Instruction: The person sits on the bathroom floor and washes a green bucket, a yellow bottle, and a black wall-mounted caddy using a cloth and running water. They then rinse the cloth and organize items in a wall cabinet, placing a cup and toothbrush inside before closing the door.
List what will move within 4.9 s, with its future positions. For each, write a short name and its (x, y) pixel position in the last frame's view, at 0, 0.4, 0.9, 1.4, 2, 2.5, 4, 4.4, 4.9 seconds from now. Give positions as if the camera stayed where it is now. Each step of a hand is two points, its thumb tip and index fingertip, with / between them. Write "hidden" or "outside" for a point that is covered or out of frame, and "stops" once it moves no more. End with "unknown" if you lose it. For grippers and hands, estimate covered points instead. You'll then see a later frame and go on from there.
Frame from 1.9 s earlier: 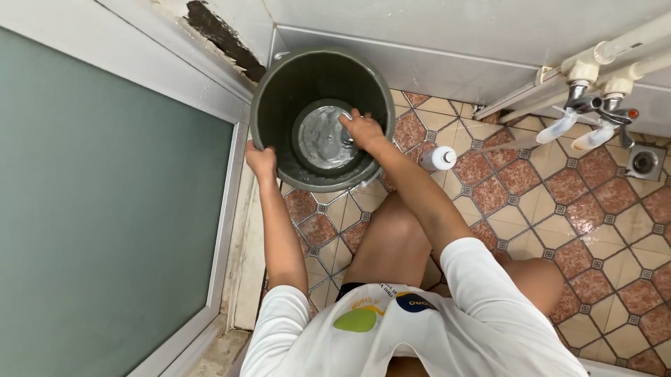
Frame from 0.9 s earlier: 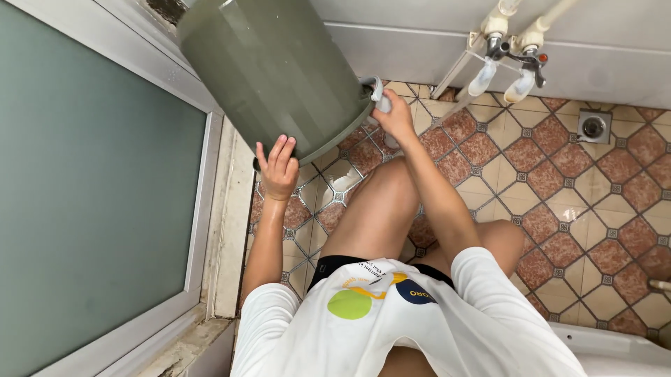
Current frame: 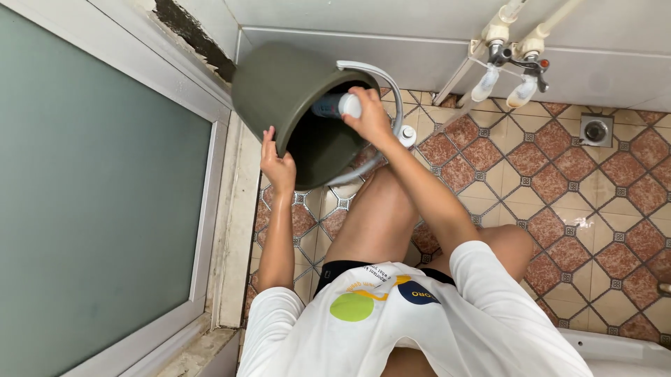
green bucket: (304, 113) (307, 113) (295, 100) (297, 84) (340, 84) stops
dark bottle with white cap: (338, 106) (326, 123) (326, 95) stops
white bottle: (405, 136) (405, 136) (405, 136) (424, 124) (452, 117) (424, 99) (330, 114) (336, 120) (336, 120)
left hand: (281, 152)/(276, 132) (273, 154)/(265, 149) (271, 150)/(263, 146) (282, 130)/(254, 126) (429, 135)/(436, 109) (431, 118)/(424, 84) (337, 112)/(334, 101) (465, 136)/(469, 122) (625, 316)/(669, 312)
right hand: (345, 116)/(350, 90) (329, 130)/(318, 112) (371, 87)/(367, 77) (435, 122)/(444, 112) (454, 117)/(464, 104) (420, 107)/(426, 89) (458, 113)/(461, 108) (478, 145)/(479, 137) outside

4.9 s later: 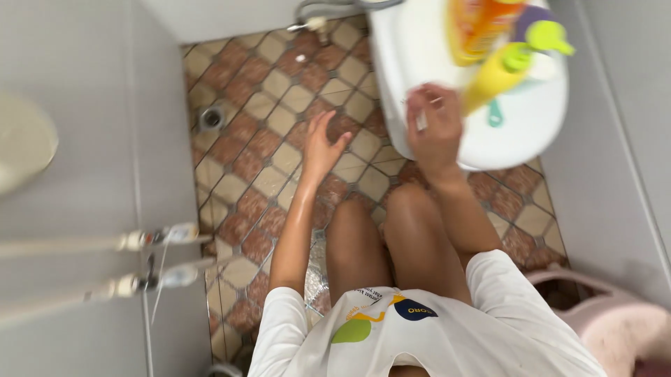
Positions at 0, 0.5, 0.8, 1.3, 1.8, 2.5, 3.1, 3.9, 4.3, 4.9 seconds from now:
yellow pump bottle: (495, 75) (415, 112) (287, 189) (249, 262) (249, 265) (241, 262) (247, 227) outside (353, 72) (289, 155)
red and white cloth: hidden hidden hidden hidden hidden hidden hidden outside (377, 67) (317, 169)
left hand: (347, 135)/(333, 111) (399, 155)/(370, 102) (302, 200)/(275, 165) (259, 258)/(237, 261) (254, 257)/(234, 262) (244, 256)/(228, 256) (252, 222)/(231, 223) (411, 3)/outside (363, 80)/(349, 41) (313, 154)/(306, 135)
right hand: (410, 100)/(409, 91) (422, 107)/(408, 90) (284, 181)/(269, 179) (231, 271)/(226, 267) (224, 264)/(221, 263) (230, 266)/(223, 265) (241, 218)/(237, 215) outside (388, 48)/(398, 48) (306, 159)/(309, 154)

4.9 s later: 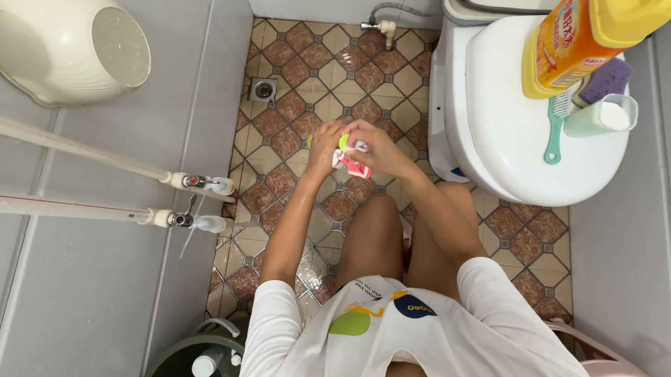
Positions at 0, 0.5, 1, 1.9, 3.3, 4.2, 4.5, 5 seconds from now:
yellow pump bottle: (329, 142) (327, 140) (319, 155) (321, 158) (321, 163) (326, 157) (328, 156) (342, 146)
red and white cloth: (354, 160) (358, 144) (346, 152) (351, 159) (350, 167) (361, 174) (362, 157) (411, 136)
left hand: (352, 147)/(350, 128) (353, 142)/(356, 130) (341, 149)/(344, 142) (344, 153)/(345, 148) (346, 160)/(347, 154) (350, 150)/(349, 145) (352, 147)/(354, 143) (359, 136)/(362, 128)
right hand: (347, 149)/(351, 144) (368, 124)/(369, 124) (346, 158)/(340, 147) (350, 163)/(343, 152) (349, 174)/(343, 161) (365, 163)/(358, 157) (362, 161)/(351, 153) (421, 126)/(415, 124)

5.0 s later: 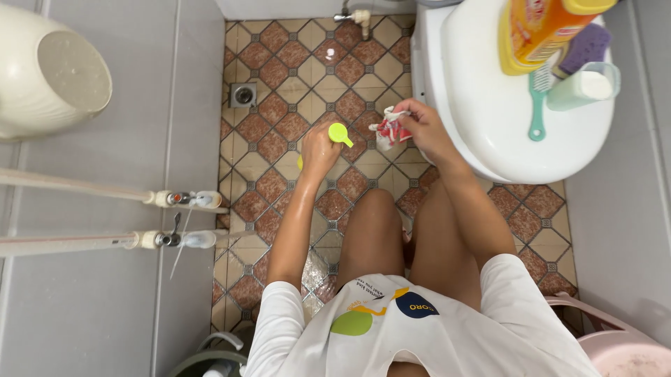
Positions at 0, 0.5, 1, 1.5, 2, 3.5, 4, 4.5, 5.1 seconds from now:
yellow pump bottle: (322, 146) (396, 72) (453, 38) (333, 138) (263, 249) (255, 245) (256, 261) (230, 324) outside
red and white cloth: (391, 128) (448, 79) outside outside stops
left hand: (338, 134)/(340, 126) (421, 59)/(424, 50) (474, 9)/(474, 6) (331, 130)/(335, 120) (241, 229)/(237, 226) (248, 234)/(233, 231) (252, 254)/(236, 254) (233, 304)/(216, 309) outside
right hand: (399, 116)/(394, 115) (486, 69)/(471, 57) outside (330, 107)/(326, 102) (234, 239)/(229, 237) (239, 236)/(240, 233) (238, 264)/(235, 261) (213, 324)/(204, 326) (241, 365)/(235, 367)

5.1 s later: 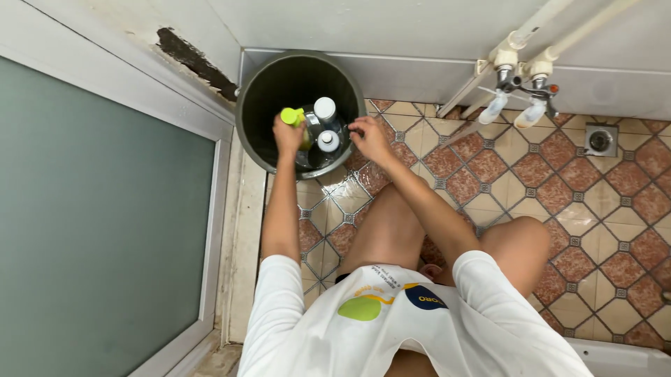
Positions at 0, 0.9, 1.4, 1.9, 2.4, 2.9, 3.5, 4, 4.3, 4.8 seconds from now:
left hand: (305, 120)/(288, 112) (415, 119)/(403, 90) (500, 141)/(472, 106) unknown
right hand: (353, 134)/(351, 127) (486, 119)/(490, 113) (503, 119)/(506, 106) outside unknown

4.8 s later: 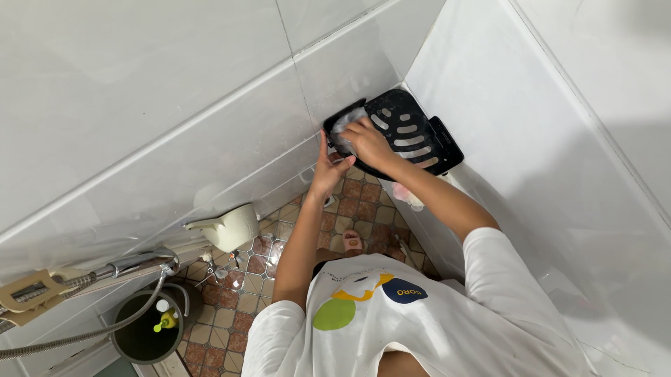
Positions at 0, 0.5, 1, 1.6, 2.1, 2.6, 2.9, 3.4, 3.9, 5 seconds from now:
white mesh scrubbing net: (348, 127) (391, 99) (393, 112) (354, 125) (346, 134) (356, 130) (341, 131) (338, 138) (383, 174) (425, 141)
left hand: (353, 159)/(320, 132) (354, 161)/(322, 133) (352, 160)/(320, 134) (353, 162)/(321, 134) (353, 161)/(322, 135) (352, 160)/(322, 131) (353, 161)/(322, 135) (352, 161)/(322, 135) (352, 161)/(321, 132) (371, 164)/(362, 135)
right hand: (353, 146)/(343, 137) (385, 122)/(387, 100) (385, 134)/(386, 114) (366, 153)/(350, 146) (366, 160)/(347, 151) (362, 156)/(356, 149) (345, 154)/(334, 142) (344, 148)/(335, 143) (391, 174)/(385, 176) (415, 161)/(420, 145)

